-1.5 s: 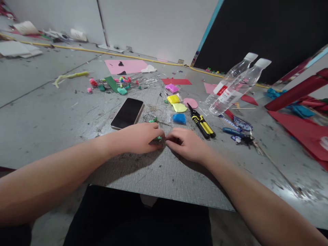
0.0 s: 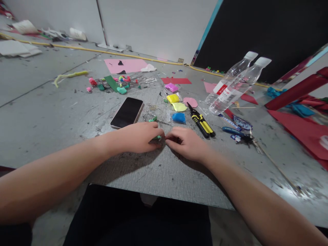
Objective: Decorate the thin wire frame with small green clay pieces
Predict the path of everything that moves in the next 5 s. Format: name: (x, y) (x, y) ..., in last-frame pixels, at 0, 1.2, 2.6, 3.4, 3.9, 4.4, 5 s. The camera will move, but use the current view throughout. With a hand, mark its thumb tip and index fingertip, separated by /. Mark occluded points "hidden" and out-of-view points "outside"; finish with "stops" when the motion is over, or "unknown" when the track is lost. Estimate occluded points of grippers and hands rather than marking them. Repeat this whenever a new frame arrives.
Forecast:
thin wire piece with green clay: (158, 138) (158, 138) (159, 138) (166, 132) (164, 132) (156, 123) (156, 124)
left hand: (160, 145)/(160, 140) (159, 143)/(159, 140) (164, 146)/(163, 143) (167, 134)/(167, 132) (166, 133)/(167, 135) (158, 126)/(158, 126) (160, 128)/(161, 128)
right hand: (166, 142)/(167, 145) (166, 142)/(167, 145) (167, 136)/(167, 143) (169, 132)/(170, 139) (169, 132)/(169, 137) (175, 125)/(176, 126) (170, 131)/(171, 133)

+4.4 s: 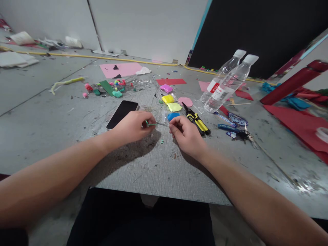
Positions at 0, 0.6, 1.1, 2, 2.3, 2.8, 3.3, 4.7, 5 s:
thin wire piece with green clay: (151, 124) (151, 126) (161, 129) (160, 132) (159, 132) (160, 131) (160, 131) (160, 133) (160, 134)
left hand: (153, 127)/(153, 127) (155, 129)/(156, 129) (161, 132)/(162, 133) (161, 136)/(159, 135) (159, 135)/(157, 134) (158, 134)/(158, 134) (160, 135)/(158, 135) stops
right hand: (169, 125)/(170, 127) (164, 132)/(166, 133) (162, 132)/(163, 135) (167, 130)/(167, 132) (168, 130)/(171, 130) (166, 130)/(165, 127) (164, 131)/(162, 135) (164, 134)/(164, 138) (166, 134)/(166, 135)

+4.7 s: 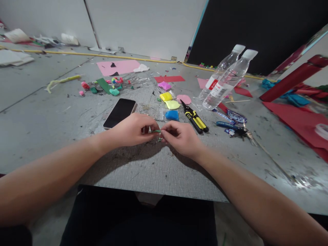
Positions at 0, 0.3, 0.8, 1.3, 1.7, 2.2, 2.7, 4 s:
thin wire piece with green clay: (157, 131) (157, 133) (155, 136) (152, 137) stops
left hand: (157, 134)/(156, 135) (156, 135)/(155, 135) (154, 138)/(154, 138) (154, 140)/(152, 141) stops
right hand: (161, 133)/(161, 136) (163, 132)/(163, 133) (160, 135)/(161, 136) (156, 139)/(161, 142) (156, 139)/(162, 142) (156, 140)/(162, 144) (158, 142)/(162, 145) (157, 143)/(161, 145)

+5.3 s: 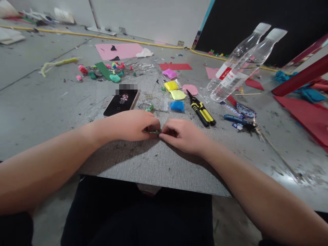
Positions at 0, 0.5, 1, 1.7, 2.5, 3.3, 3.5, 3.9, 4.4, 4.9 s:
thin wire piece with green clay: (155, 132) (155, 132) (155, 132) (155, 132) (156, 133) (156, 131) (157, 128) (159, 124) (162, 120) (162, 121)
left hand: (154, 136)/(153, 134) (155, 136)/(154, 134) (155, 136)/(153, 134) (155, 136)/(153, 134) (157, 139)/(154, 135) (154, 132)/(151, 133) (156, 130)/(152, 131) (160, 127)/(155, 129) (163, 123)/(157, 127) (161, 122)/(158, 126)
right hand: (160, 136)/(165, 138) (160, 137)/(165, 139) (161, 137)/(165, 139) (160, 137)/(165, 139) (161, 138)/(166, 139) (161, 137)/(164, 139) (161, 135)/(165, 138) (163, 128)/(166, 131) (167, 121)/(170, 126) (165, 123)/(166, 127)

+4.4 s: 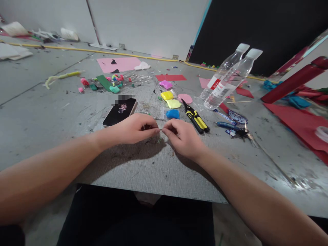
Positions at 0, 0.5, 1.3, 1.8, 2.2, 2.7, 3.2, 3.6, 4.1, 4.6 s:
thin wire piece with green clay: (159, 129) (159, 129) (159, 129) (155, 126) (156, 129) (156, 129) (155, 131) (158, 134) (156, 134) (156, 136)
left hand: (159, 132)/(154, 135) (158, 131)/(155, 134) (160, 131)/(154, 137) (158, 128)/(153, 134) (159, 130)/(154, 136) (158, 132)/(152, 137) (157, 133)/(152, 138) (157, 135)/(152, 139) (157, 136)/(152, 139) (156, 138)/(149, 142)
right hand: (163, 129)/(166, 134) (161, 132)/(163, 135) (161, 133)/(161, 137) (166, 123)/(169, 130) (161, 133)/(162, 135) (164, 130)/(162, 135) (164, 130)/(164, 139) (161, 134)/(160, 137) (163, 132)/(163, 139) (160, 138)/(164, 139)

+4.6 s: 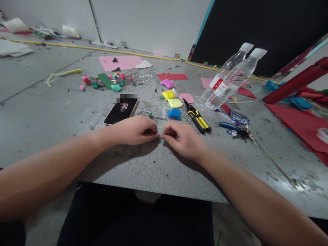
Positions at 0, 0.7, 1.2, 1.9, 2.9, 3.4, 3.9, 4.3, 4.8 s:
right hand: (161, 136)/(165, 138) (159, 137)/(163, 140) (158, 138)/(162, 142) (159, 141)/(162, 143) (159, 142)/(161, 144) stops

